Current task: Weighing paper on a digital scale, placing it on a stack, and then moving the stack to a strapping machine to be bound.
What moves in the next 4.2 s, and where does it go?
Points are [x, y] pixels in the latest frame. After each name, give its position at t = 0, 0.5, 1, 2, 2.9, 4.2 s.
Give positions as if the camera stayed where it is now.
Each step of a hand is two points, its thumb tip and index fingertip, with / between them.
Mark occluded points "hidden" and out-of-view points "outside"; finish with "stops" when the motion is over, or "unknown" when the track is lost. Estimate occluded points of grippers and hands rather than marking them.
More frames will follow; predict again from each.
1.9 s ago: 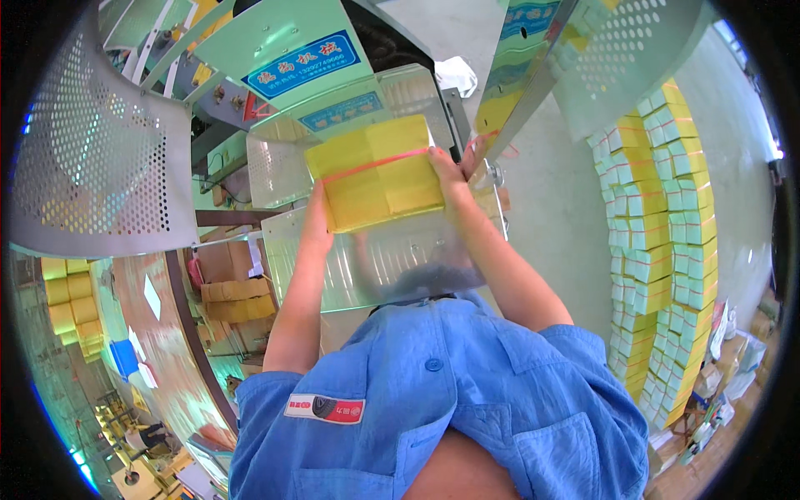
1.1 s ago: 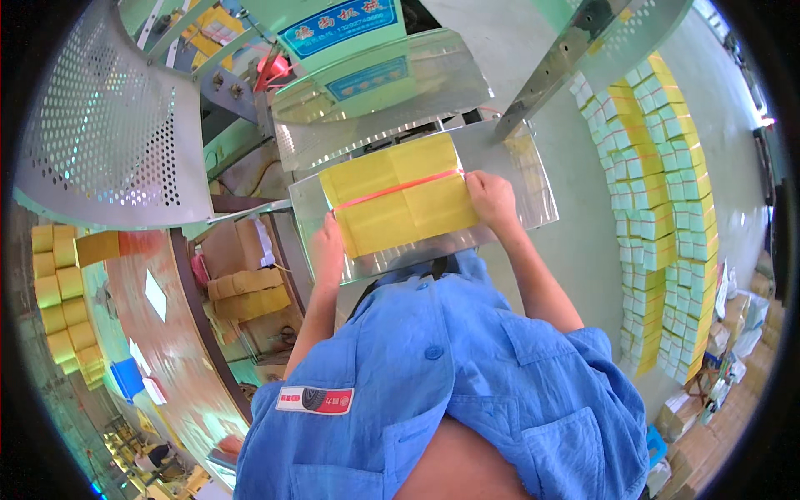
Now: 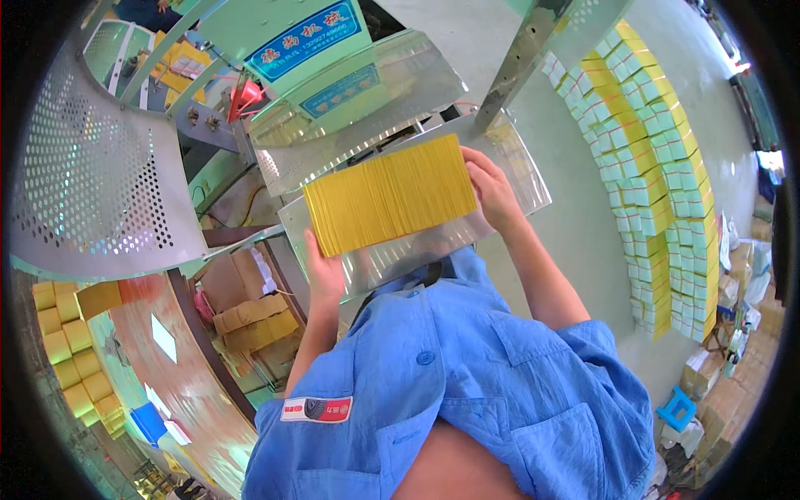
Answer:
yellow paper bundle with red strap: [390, 195] [395, 193] [415, 203] [683, 267] [669, 250] [668, 237]
left hand: [318, 236]/[317, 215] [299, 220]/[313, 202] [283, 209]/[287, 196] [676, 236]/[668, 238] [654, 243]/[652, 249] [596, 296]/[581, 291]
right hand: [466, 167]/[452, 151] [467, 156]/[472, 123] [495, 184]/[484, 168] [683, 290]/[678, 283] [669, 248]/[665, 252] [658, 233]/[654, 233]

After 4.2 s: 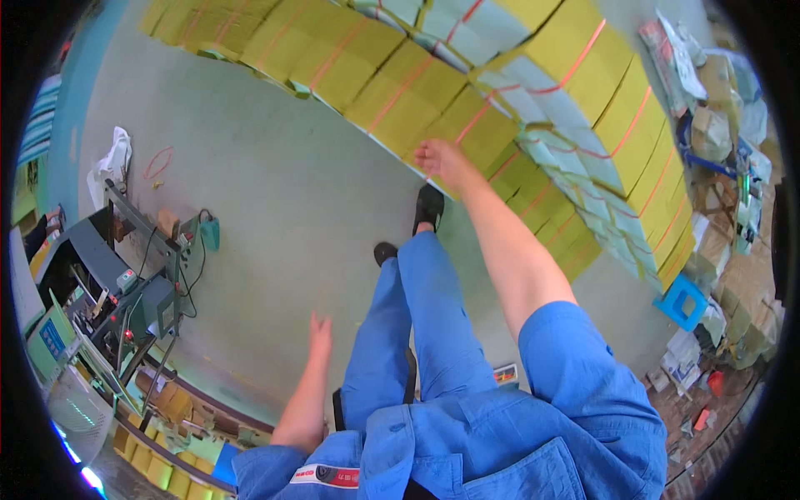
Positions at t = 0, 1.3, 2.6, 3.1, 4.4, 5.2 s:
white paper sheet: [140, 452] [140, 452] [140, 452] [165, 470] [175, 485] outside
left hand: [327, 320]/[314, 313] [342, 436]/[345, 430] [220, 499]/[220, 498] outside outside outside
right hand: [427, 140]/[419, 145] [247, 346]/[252, 339] [140, 436]/[134, 436] [156, 448]/[156, 453] [160, 466]/[161, 467] [182, 499]/[181, 499]

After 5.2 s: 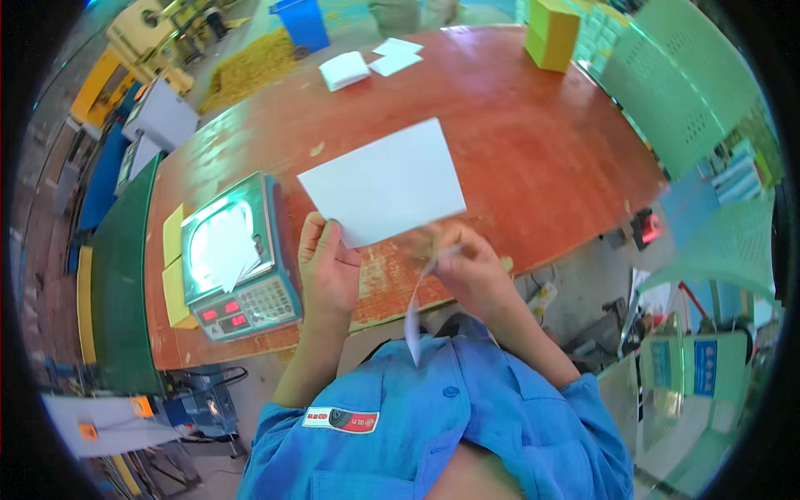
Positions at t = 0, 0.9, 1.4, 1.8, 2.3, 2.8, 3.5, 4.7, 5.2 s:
unstrapped yellow paper stack: [551, 32] [551, 32] [551, 32] [551, 32] [559, 32] [538, 39] [550, 126] [516, 220] [571, 338]
white paper sheet: [416, 312] [581, 123] [586, 116] [589, 112] [585, 92] [561, 67] [588, 149] [504, 317] [567, 443]
white paper sheet: [385, 182] [523, 3] [537, 1] [537, 3] [539, 4] [552, 25] [577, 78] [542, 181] [592, 296]
left hand: [334, 224]/[332, 221] [511, 1]/outside outside outside outside [550, 6]/[541, 4] [587, 92]/[580, 74] [539, 196]/[554, 166] [576, 284]/[587, 276]
right hand: [441, 258]/[444, 254] [575, 108]/[566, 101] [580, 112]/[574, 97] [582, 111]/[576, 97] [580, 78]/[577, 73] [542, 36]/[539, 34] [572, 130]/[571, 128] [522, 280]/[523, 276] [584, 409]/[584, 410]

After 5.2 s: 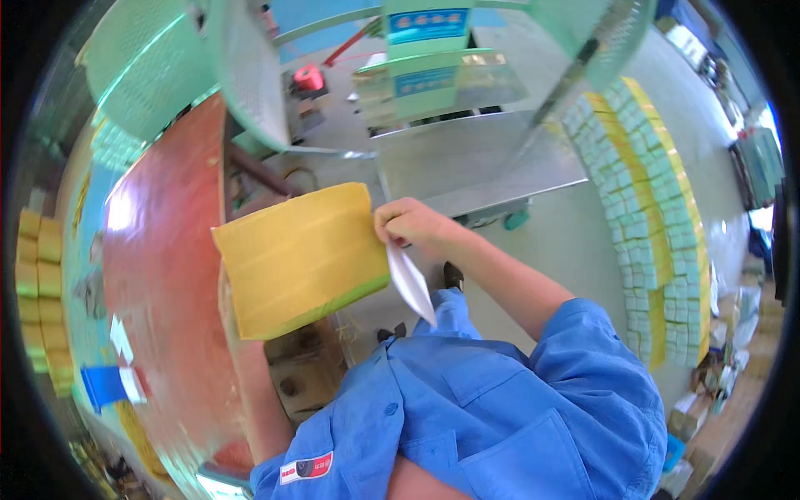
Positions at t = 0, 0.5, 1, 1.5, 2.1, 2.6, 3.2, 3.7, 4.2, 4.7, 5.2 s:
unstrapped yellow paper stack: [304, 259] [475, 162] [468, 173] [478, 168] [481, 163] [482, 162] [484, 166] [486, 169] [479, 167] [479, 164] [482, 144]
white paper sheet: [410, 281] [559, 171] [526, 164] [543, 161] [549, 149] [535, 130] hidden hidden hidden hidden hidden
white paper sheet: [237, 261] [342, 206] [423, 170] hidden hidden hidden hidden hidden hidden hidden hidden
left hand: [236, 268]/[241, 245] [431, 160]/[429, 150] [424, 157]/[422, 153] [429, 155]/[428, 153] [434, 149]/[431, 146] [431, 151]/[435, 148] [434, 148]/[439, 144] [432, 148]/[434, 147] [424, 151]/[438, 152] [419, 150]/[432, 149] [437, 129]/[448, 128]
right hand: [391, 238]/[387, 242] [547, 146]/[549, 145] [524, 142]/[516, 138] [531, 138]/[525, 141] [551, 140]/[539, 140] [538, 129]/[530, 127] [543, 131]/[532, 131] [544, 135]/[534, 133] [541, 133]/[531, 134] [539, 136]/[528, 135] [540, 113]/[525, 112]

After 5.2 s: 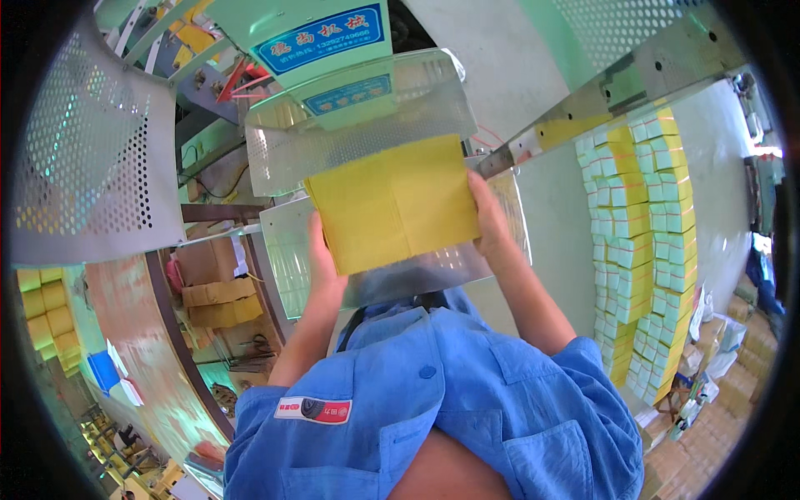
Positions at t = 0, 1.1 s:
unstrapped yellow paper stack: [394, 204] [390, 155]
left hand: [315, 214]/[337, 201] [327, 172]/[329, 157]
right hand: [472, 177]/[455, 167] [461, 128]/[447, 124]

